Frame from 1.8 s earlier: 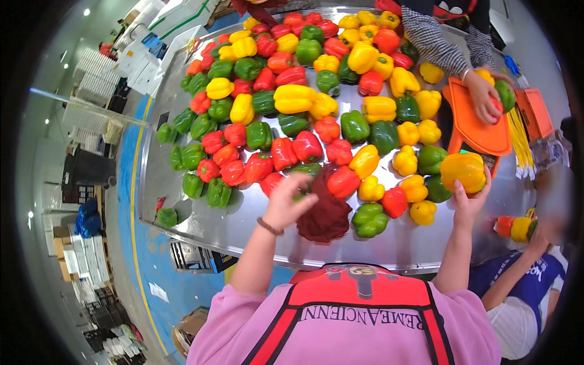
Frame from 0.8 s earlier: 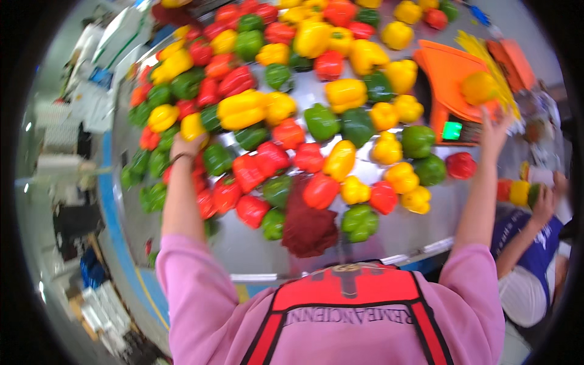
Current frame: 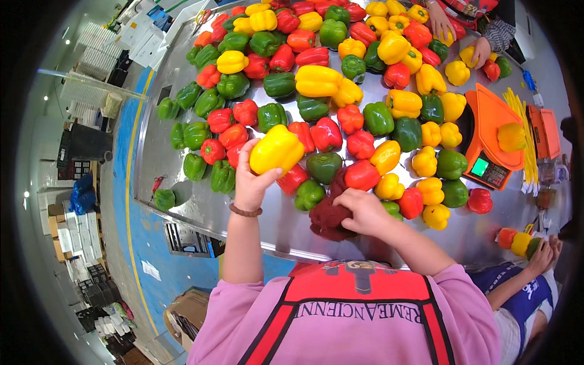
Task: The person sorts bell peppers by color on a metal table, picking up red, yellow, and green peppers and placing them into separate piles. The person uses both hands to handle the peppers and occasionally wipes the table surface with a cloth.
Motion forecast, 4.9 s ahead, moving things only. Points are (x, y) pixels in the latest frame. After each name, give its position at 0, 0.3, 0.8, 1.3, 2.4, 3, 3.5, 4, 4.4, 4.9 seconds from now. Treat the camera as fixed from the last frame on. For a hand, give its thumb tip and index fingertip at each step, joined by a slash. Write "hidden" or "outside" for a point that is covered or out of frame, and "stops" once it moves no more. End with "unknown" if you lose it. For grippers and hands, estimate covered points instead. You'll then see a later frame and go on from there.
dark red cloth: (330, 214) (317, 204) (371, 201) (353, 206) (361, 195) (362, 201) stops
yellow bell pepper: (276, 151) (325, 166) (338, 204) (328, 196) (333, 219) stops
green bell pepper: (209, 102) (209, 102) (209, 102) (209, 102) (230, 114) (404, 215) (492, 178) (505, 127) stops
red bell pepper: (480, 201) (480, 201) (480, 201) (480, 201) (480, 201) (480, 201) (480, 201) (480, 201) (478, 198) (512, 151)
left hand: (282, 169)/(261, 139) (321, 189)/(320, 167) (333, 230)/(327, 183) (316, 184)/(312, 146) (207, 117)/(226, 105) (387, 204)/(396, 182) (339, 178)/(336, 191) (322, 175)/(301, 141) (326, 169)/(312, 142) (338, 178)/(327, 147)
right hand: (345, 220)/(338, 205) (323, 220)/(319, 189) (344, 232)/(337, 175) (367, 208)/(361, 178) (345, 225)/(333, 210) (389, 240)/(423, 199) (465, 188)/(500, 172) (489, 133)/(515, 125) (470, 202)/(491, 192) (503, 155)/(525, 148)

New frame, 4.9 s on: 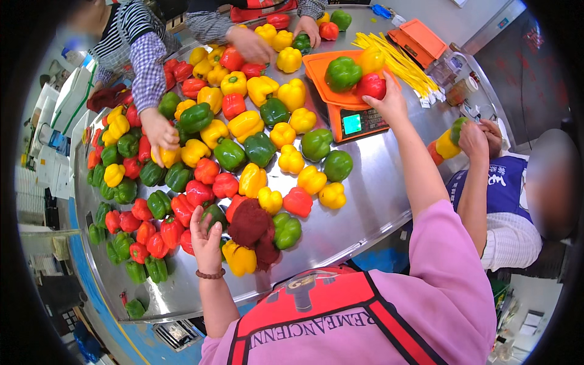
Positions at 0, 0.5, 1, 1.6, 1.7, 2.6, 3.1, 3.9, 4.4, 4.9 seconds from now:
dark red cloth: (252, 228) (252, 228) (252, 228) (252, 228) (252, 229) (260, 241) (246, 224) (254, 254) stops
yellow bell pepper: (239, 258) (239, 258) (239, 258) (239, 258) (239, 258) (225, 253) (215, 241) (227, 234) (302, 132) (254, 151)
left hand: (218, 225)/(199, 207) (205, 246)/(187, 232) (206, 255)/(204, 247) (245, 268)/(216, 255) (261, 263)/(222, 248) (254, 254)/(204, 231) (240, 246)/(208, 224) (244, 245)/(215, 215) (182, 222)/(170, 204) (231, 219)/(222, 199)
right hand: (366, 97)/(387, 73) (345, 182)/(347, 170) (296, 233)/(290, 221) (289, 254)/(280, 239) (276, 247)/(264, 228) (238, 211)/(227, 216) (233, 231)/(227, 212) (242, 255)/(221, 208) (297, 156)/(315, 109) (256, 170)/(274, 128)

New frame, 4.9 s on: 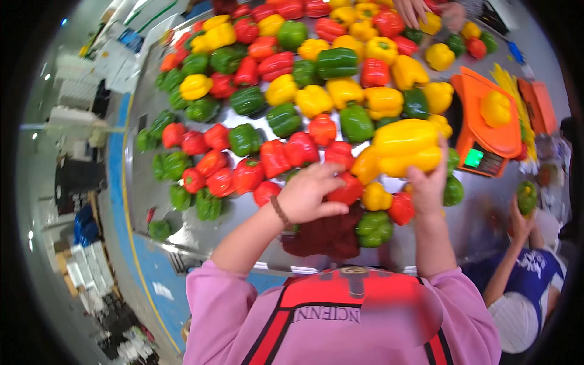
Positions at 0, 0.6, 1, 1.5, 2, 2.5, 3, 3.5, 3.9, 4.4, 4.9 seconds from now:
yellow bell pepper: (407, 147) (385, 183) (469, 195) (466, 209) stops
red bell pepper: (222, 85) (222, 86) (228, 86) (390, 160) (514, 154) (511, 138) (511, 138) (511, 138) hidden hidden hidden
green bell pepper: (203, 109) (203, 109) (203, 109) (203, 109) (203, 109) (203, 109) (203, 109) (203, 109) (203, 106) (226, 117) (379, 206)
left hand: (340, 200)/(338, 173) (218, 88)/(210, 76) (227, 98)/(220, 72) (362, 149)/(387, 144) (398, 187)/(406, 179) (256, 189)/(278, 189) (292, 207)/(271, 172) (214, 123)/(184, 116) (209, 112)/(186, 98) (229, 134)/(218, 101) (368, 228)/(384, 186)
right hand: (405, 171)/(429, 132) (383, 210)/(409, 159) (459, 209)/(491, 194) (456, 210)/(487, 201) (501, 154)/(522, 147) (502, 182)/(503, 177) (487, 205)/(487, 200) (424, 186)/(423, 176) (344, 199)/(344, 184) (342, 202)/(343, 183) (382, 225)/(396, 177)

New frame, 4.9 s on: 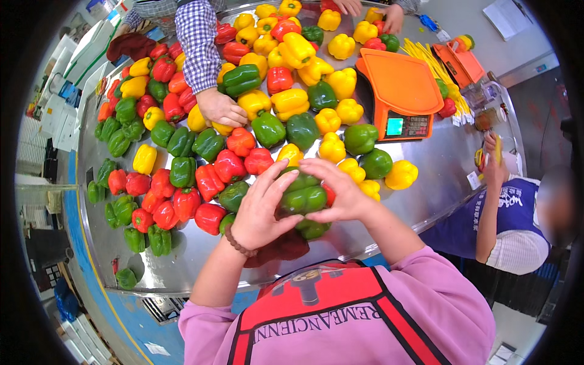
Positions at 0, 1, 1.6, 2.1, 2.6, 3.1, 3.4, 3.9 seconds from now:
yellow bell pepper: (401, 174) (399, 177) (407, 92) (403, 81) stops
green bell pepper: (300, 193) (415, 68) stops
red bell pepper: (230, 166) (230, 166) (230, 166) (230, 166) (228, 165) (228, 188) (316, 196) (422, 91)
left hand: (297, 216)/(295, 171) (272, 233)/(264, 215) (286, 240)/(271, 213) (285, 239)/(272, 215) (221, 223)/(205, 211) (218, 206)/(222, 184) (319, 226)/(295, 174) (288, 237)/(277, 216)
right hand: (311, 210)/(306, 161) (396, 184)/(410, 161) (403, 96)/(423, 76) (340, 127)/(347, 107) (243, 164)/(229, 144) (246, 208)/(230, 171) (328, 209)/(326, 162) (416, 94)/(437, 84)

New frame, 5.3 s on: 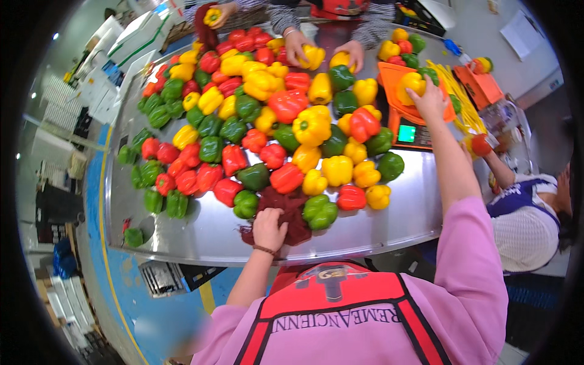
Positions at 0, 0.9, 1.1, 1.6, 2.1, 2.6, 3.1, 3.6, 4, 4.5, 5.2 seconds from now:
yellow bell pepper: (411, 88) (279, 204) (261, 201) (233, 193) (245, 195) (244, 195) (244, 196) (241, 195) (214, 207) (195, 217) (216, 216)
yellow bell pepper: hidden (256, 132) (256, 132) (265, 141) (408, 91) (411, 93) (411, 93) (411, 93) (409, 92) (416, 96) (416, 96)
left hand: (284, 223)/(282, 214) (292, 228)/(268, 188) (270, 217)/(251, 188) (218, 202)/(227, 187) (227, 204)/(238, 189) (227, 203)/(238, 190) (226, 204)/(236, 191) (223, 204)/(234, 191) (193, 214)/(218, 196) (187, 228)/(194, 215) (233, 222)/(205, 216)
right hand: (408, 91)/(426, 77) (291, 219)/(282, 182) (278, 164)/(275, 134) (264, 158)/(267, 122) (404, 99)/(417, 83) (452, 117)/(467, 110) (429, 108)/(449, 96) (429, 109)/(444, 91) (405, 99)/(421, 83) (422, 75)/(438, 68) (426, 74)/(438, 63)

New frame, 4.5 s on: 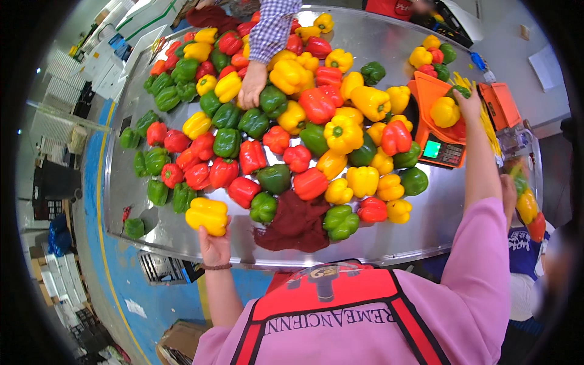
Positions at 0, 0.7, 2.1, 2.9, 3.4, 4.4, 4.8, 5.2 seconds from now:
yellow bell pepper: (207, 216) (228, 214) stops
yellow bell pepper: (444, 111) (444, 111) (283, 156) (277, 159) (251, 159) (260, 158) stops
yellow bell pepper: (259, 50) (259, 50) (259, 50) (258, 54) (238, 111) (298, 153) (300, 156) (303, 160)
yellow bell pepper: (228, 87) (228, 87) (228, 87) (228, 87) (228, 87) (225, 89) (300, 158) (439, 120)
left hand: (198, 227)/(205, 211) (246, 221)/(215, 212) (223, 157)/(206, 135) (254, 66)/(253, 42) (231, 121)/(241, 104) (204, 84)/(222, 80) (282, 161)/(291, 144) (326, 196)/(327, 174)
right hand: (454, 91)/(470, 86) (457, 90)/(470, 81) (276, 178)/(284, 135) (264, 185)/(274, 143) (254, 177)/(265, 141) (294, 175)/(313, 145) (302, 190)/(306, 159) (429, 130)/(454, 118)

